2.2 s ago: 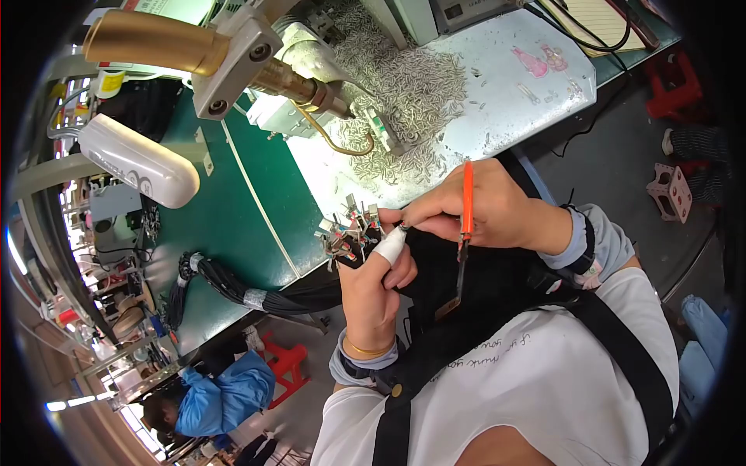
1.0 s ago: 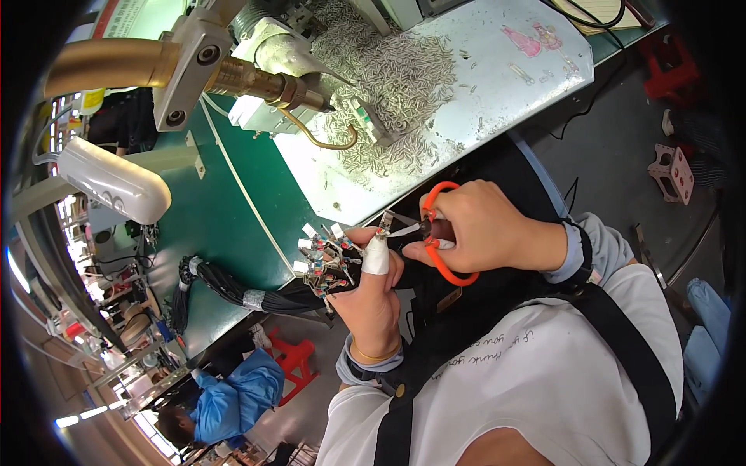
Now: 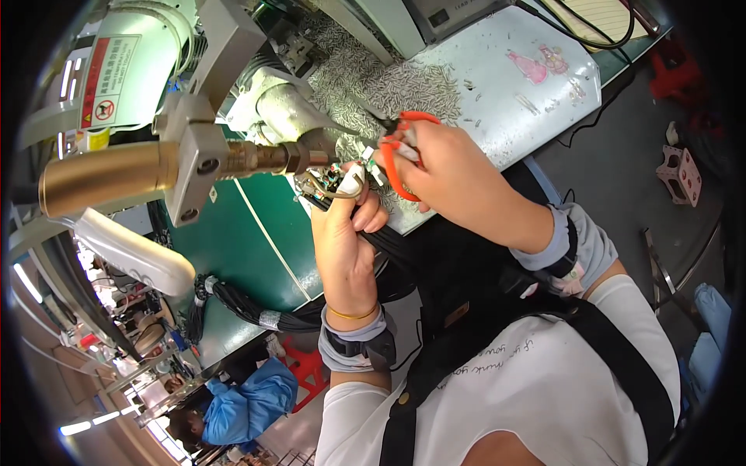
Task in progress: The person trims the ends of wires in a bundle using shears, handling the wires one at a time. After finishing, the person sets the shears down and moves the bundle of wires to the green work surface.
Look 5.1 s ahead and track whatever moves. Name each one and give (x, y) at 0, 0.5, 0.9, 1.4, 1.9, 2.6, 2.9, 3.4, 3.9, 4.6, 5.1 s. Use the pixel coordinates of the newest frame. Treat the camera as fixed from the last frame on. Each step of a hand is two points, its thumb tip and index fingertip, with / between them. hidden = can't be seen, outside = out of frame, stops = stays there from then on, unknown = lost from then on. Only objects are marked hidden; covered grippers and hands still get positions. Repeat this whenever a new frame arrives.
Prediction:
orange-handled shears: (394, 137) (379, 131) (379, 133) (397, 194) (442, 276) (447, 248) (438, 225) (441, 242) (448, 218) (380, 137) (393, 147)
bundle of black wires with metal connectors: (326, 189) (321, 193) (315, 195) (364, 248) (335, 268) (355, 253) (357, 259) (341, 273) (321, 213) (322, 196) (313, 205)
left hand: (351, 174)/(352, 165) (351, 182)/(351, 170) (352, 180)/(350, 170) (402, 241)/(395, 213) (381, 259)/(373, 236) (396, 252)/(392, 238) (402, 246)/(387, 233) (392, 255)/(377, 243) (358, 206)/(354, 197) (352, 180)/(350, 174) (347, 193)/(352, 186)
right hand: (387, 154)/(401, 158) (378, 151)/(394, 153) (378, 154)/(396, 156) (383, 232)/(392, 219) (422, 244)/(405, 239) (422, 238)/(416, 229) (418, 231)/(418, 217) (429, 257)/(457, 241) (417, 231)/(435, 242) (384, 159)/(393, 150) (383, 169)/(399, 163)

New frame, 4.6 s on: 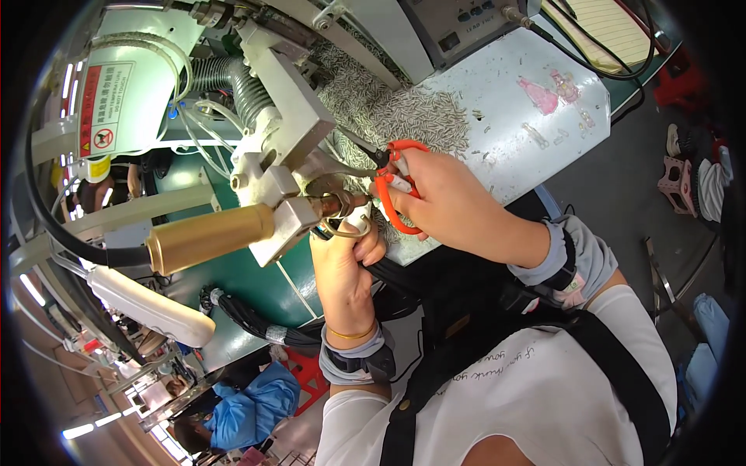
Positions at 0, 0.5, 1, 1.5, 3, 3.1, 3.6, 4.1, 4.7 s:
orange-handled shears: (387, 167) (400, 179) (428, 228) (447, 313) (443, 304) (447, 297) (462, 270) (452, 312) (441, 293)
bundle of black wires with metal connectors: (329, 226) (320, 237) (358, 288) (351, 298) (363, 302) (381, 321) (347, 306) (361, 313) (389, 317)
left hand: (359, 211)/(357, 203) (354, 226)/(359, 217) (396, 278)/(398, 259) (393, 287)/(387, 269) (412, 286)/(394, 271) (409, 285)/(394, 273) (387, 286)/(382, 276) (402, 285)/(387, 273) (410, 282)/(394, 278)
right hand: (391, 190)/(400, 180) (390, 202)/(406, 194) (402, 255)/(405, 248) (414, 274)/(404, 271) (420, 268)/(420, 265) (420, 268)/(422, 263) (430, 274)/(440, 265) (418, 278)/(418, 269) (420, 275)/(426, 262)

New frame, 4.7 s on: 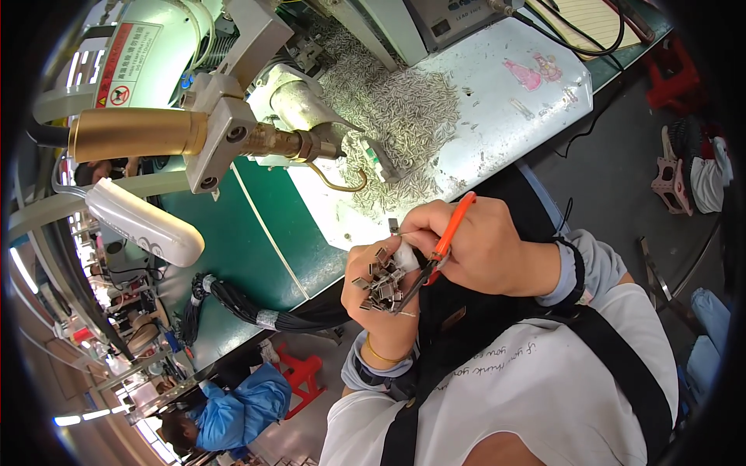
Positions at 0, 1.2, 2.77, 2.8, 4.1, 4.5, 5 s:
orange-handled shears: (437, 256) (439, 220) (410, 216) (408, 216) (460, 263) (447, 234) (444, 236)
bundle of black wires with metal connectors: (384, 283) (327, 204) (367, 257) (374, 260) (359, 252) (369, 270) (345, 274)
left hand: (405, 248)/(389, 242) (363, 196)/(360, 187) (386, 233)/(391, 222) (392, 237)/(395, 224) (397, 249)/(399, 235) (402, 250)/(386, 243) (389, 255)/(373, 246)
right hand: (415, 238)/(421, 225) (418, 236)/(436, 247) (412, 198)/(405, 185) (411, 202)/(402, 188) (434, 238)/(411, 227) (422, 232)/(418, 223) (429, 257)/(461, 238)

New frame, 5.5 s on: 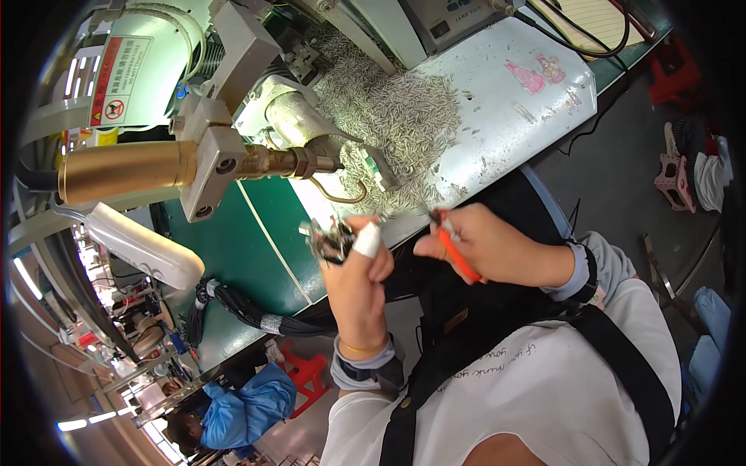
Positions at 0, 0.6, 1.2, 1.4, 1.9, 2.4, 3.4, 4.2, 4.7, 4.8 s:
orange-handled shears: (446, 236) (384, 139) (388, 149) (410, 172) (414, 221) (445, 273) (447, 232) (443, 239) (383, 134) (381, 135)
bundle of black wires with metal connectors: (332, 241) (323, 201) (322, 201) (321, 226) (384, 273) (349, 274) (349, 280) (332, 232) (321, 196) (321, 201)
left hand: (370, 230)/(364, 221) (351, 186)/(352, 174) (355, 194)/(355, 180) (357, 223)/(364, 205) (419, 261)/(421, 238) (390, 261)/(382, 243) (390, 257)/(378, 248) (372, 222)/(369, 215) (351, 184)/(353, 177) (348, 186)/(351, 177)
right hand: (425, 250)/(451, 255) (382, 164)/(392, 162) (384, 169)/(394, 165) (390, 188)/(401, 188) (406, 238)/(400, 219) (432, 247)/(406, 239) (408, 239)/(409, 230) (417, 267)/(442, 277) (387, 158)/(395, 161) (385, 159)/(393, 161)

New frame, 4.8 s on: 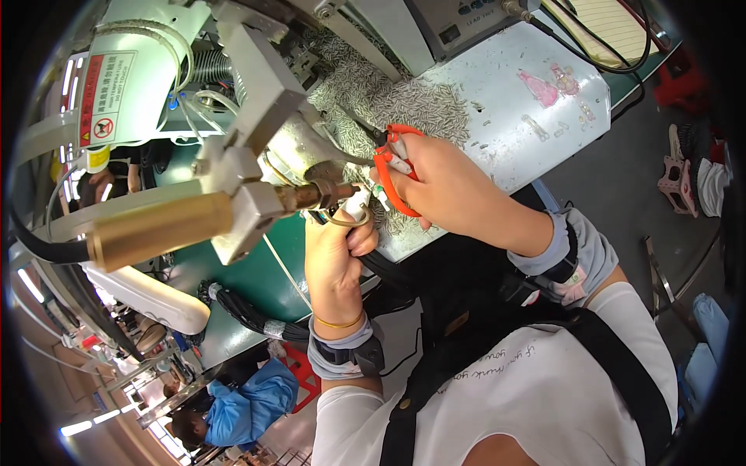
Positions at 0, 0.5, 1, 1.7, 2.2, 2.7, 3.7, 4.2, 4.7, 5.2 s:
orange-handled shears: (386, 148) (387, 152) (442, 196) (440, 227) (455, 302) (456, 308) (437, 267) (415, 166) (389, 160) (412, 171)
bundle of black wires with metal connectors: (324, 214) (325, 219) (343, 278) (383, 283) (370, 300) (369, 279) (357, 303) (329, 210) (327, 217) (325, 233)
left hand: (351, 200)/(354, 189) (359, 206)/(353, 195) (389, 258)/(383, 234) (424, 274)/(424, 259) (397, 275)/(389, 266) (404, 280)/(401, 262) (396, 277)/(380, 269) (361, 197)/(359, 190) (355, 203)/(352, 191) (364, 221)/(365, 203)
right hand: (390, 173)/(399, 175) (385, 178)/(398, 176) (415, 210)/(426, 207) (419, 253)/(429, 256) (432, 264)/(422, 265) (436, 261)/(426, 263) (428, 288)/(464, 275) (405, 189)/(419, 191) (384, 178)/(404, 170) (396, 194)/(412, 186)

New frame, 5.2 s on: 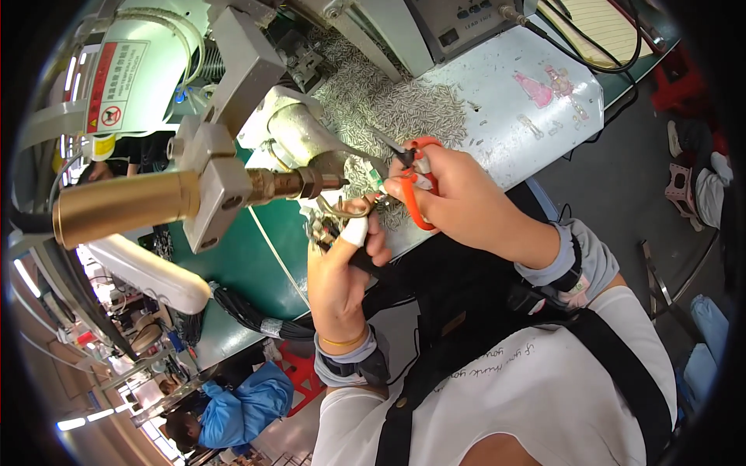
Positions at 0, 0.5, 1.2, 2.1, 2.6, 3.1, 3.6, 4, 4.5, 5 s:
orange-handled shears: (410, 167) (439, 220) (457, 276) (449, 236) (430, 257) (447, 222) (389, 147) (389, 150) (462, 163) (438, 220)
bundle of black wires with metal connectors: (324, 227) (352, 276) (361, 283) (357, 275) (354, 292) (331, 221) (326, 209) (326, 211) (330, 260) (365, 281)
left hand: (363, 215)/(364, 199) (396, 263)/(396, 244) (391, 262)/(381, 252) (396, 259)/(389, 249) (393, 268)/(379, 259) (363, 208)/(361, 200) (350, 193)/(354, 185) (353, 193)/(353, 185) (372, 243)/(370, 226) (399, 266)/(394, 243)
right hand: (395, 189)/(410, 182) (425, 238)/(417, 226) (424, 253)/(412, 244) (418, 240)/(418, 236) (422, 282)/(450, 255) (421, 237)/(435, 242) (391, 177)/(395, 175) (391, 179)/(398, 176) (422, 186)/(428, 182) (421, 242)/(413, 225)

